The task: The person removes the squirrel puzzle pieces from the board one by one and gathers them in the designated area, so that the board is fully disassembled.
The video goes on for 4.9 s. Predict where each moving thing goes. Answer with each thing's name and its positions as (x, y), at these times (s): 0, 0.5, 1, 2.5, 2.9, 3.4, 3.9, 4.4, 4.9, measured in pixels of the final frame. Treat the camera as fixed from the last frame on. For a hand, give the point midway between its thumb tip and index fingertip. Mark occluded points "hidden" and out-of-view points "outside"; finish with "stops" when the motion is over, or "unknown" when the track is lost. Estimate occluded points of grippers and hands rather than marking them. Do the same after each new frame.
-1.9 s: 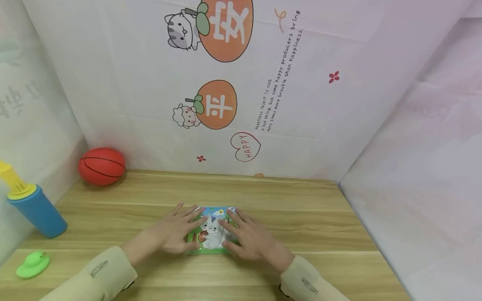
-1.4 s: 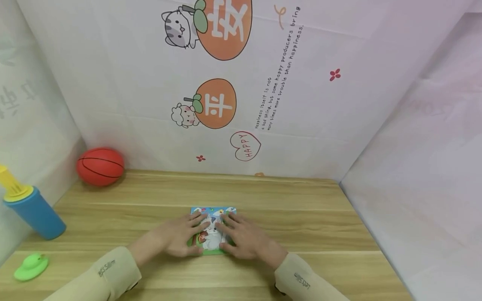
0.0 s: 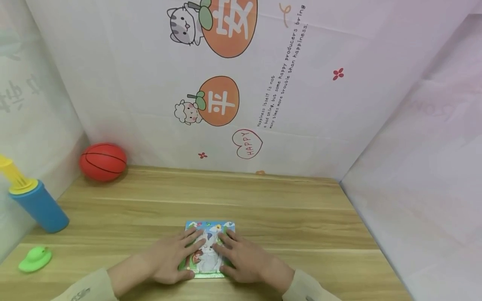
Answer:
puzzle piece with trees and flower: (222, 234) (222, 234) (222, 234) (222, 233) (224, 231) (268, 220) (296, 229) stops
left hand: (206, 258) (214, 248) (213, 250) unknown
right hand: (220, 256) (225, 234) (226, 237) (225, 236) (229, 230) (272, 219) (299, 228) (301, 231) (292, 218)

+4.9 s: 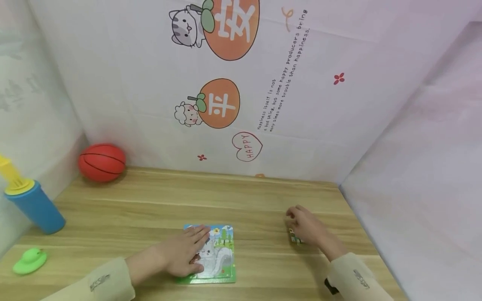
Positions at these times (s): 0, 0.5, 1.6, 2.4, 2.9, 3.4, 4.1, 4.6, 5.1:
blue sky puzzle piece: (211, 237) (211, 237) (206, 237) (207, 234) (252, 219) (270, 234) (267, 237) stops
left hand: (212, 252) (205, 245) (201, 247) unknown
right hand: (291, 221) (225, 232) (211, 239) (211, 235) (258, 219) (274, 232) (273, 234) (253, 224) (205, 234)

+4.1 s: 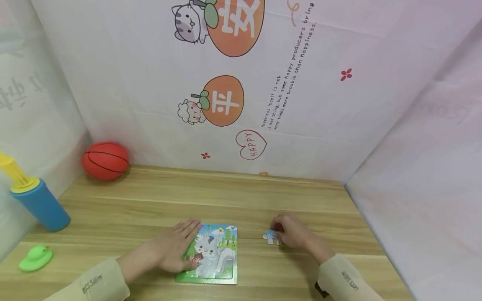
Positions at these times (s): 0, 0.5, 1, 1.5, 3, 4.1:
green and blue puzzle piece: hidden hidden hidden (187, 237) (195, 229) (242, 235)
right hand: (278, 233) (257, 223) (208, 233) (196, 244) (203, 225) (245, 231)

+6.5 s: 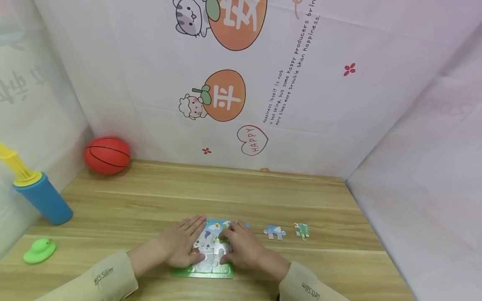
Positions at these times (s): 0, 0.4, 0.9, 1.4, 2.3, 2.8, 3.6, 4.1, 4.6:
squirrel tail puzzle piece: (220, 247) (221, 247) (219, 246) (225, 243) (300, 258) (304, 257) stops
right hand: (224, 251) (224, 249) (224, 247) (231, 243) (304, 255) (309, 257) (309, 257) (284, 228) (227, 234)

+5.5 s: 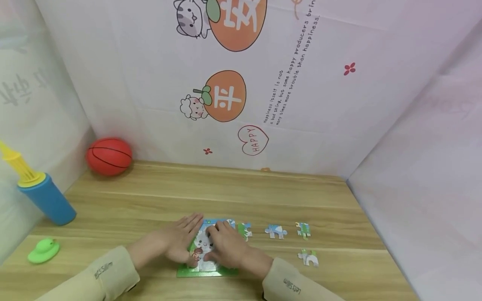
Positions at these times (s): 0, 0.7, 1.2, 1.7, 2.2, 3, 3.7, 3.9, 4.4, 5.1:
gray-white squirrel face puzzle piece: (207, 247) (207, 246) (208, 244) (216, 237) (269, 239) (278, 257) stops
right hand: (210, 245) (210, 245) (209, 243) (222, 233) (274, 233) (281, 250) (262, 236) (230, 236) (193, 251) (192, 248)

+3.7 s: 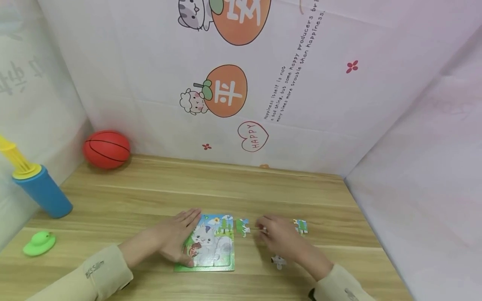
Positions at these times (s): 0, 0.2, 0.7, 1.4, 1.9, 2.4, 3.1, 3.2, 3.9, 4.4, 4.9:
green and brown puzzle piece: (192, 242) (192, 242) (192, 242) (187, 240) (188, 240) (210, 232) (242, 247) (241, 247) (240, 250) hidden hidden
left hand: (203, 240) (201, 239) (189, 240) (190, 240) (190, 241) (190, 241) (190, 241) (190, 241) (190, 241) (203, 238) (212, 237)
right hand: (260, 233) (228, 232) (191, 246) (190, 243) (193, 242) (216, 234) (246, 246) (245, 245) (242, 239) (222, 256) (222, 257)

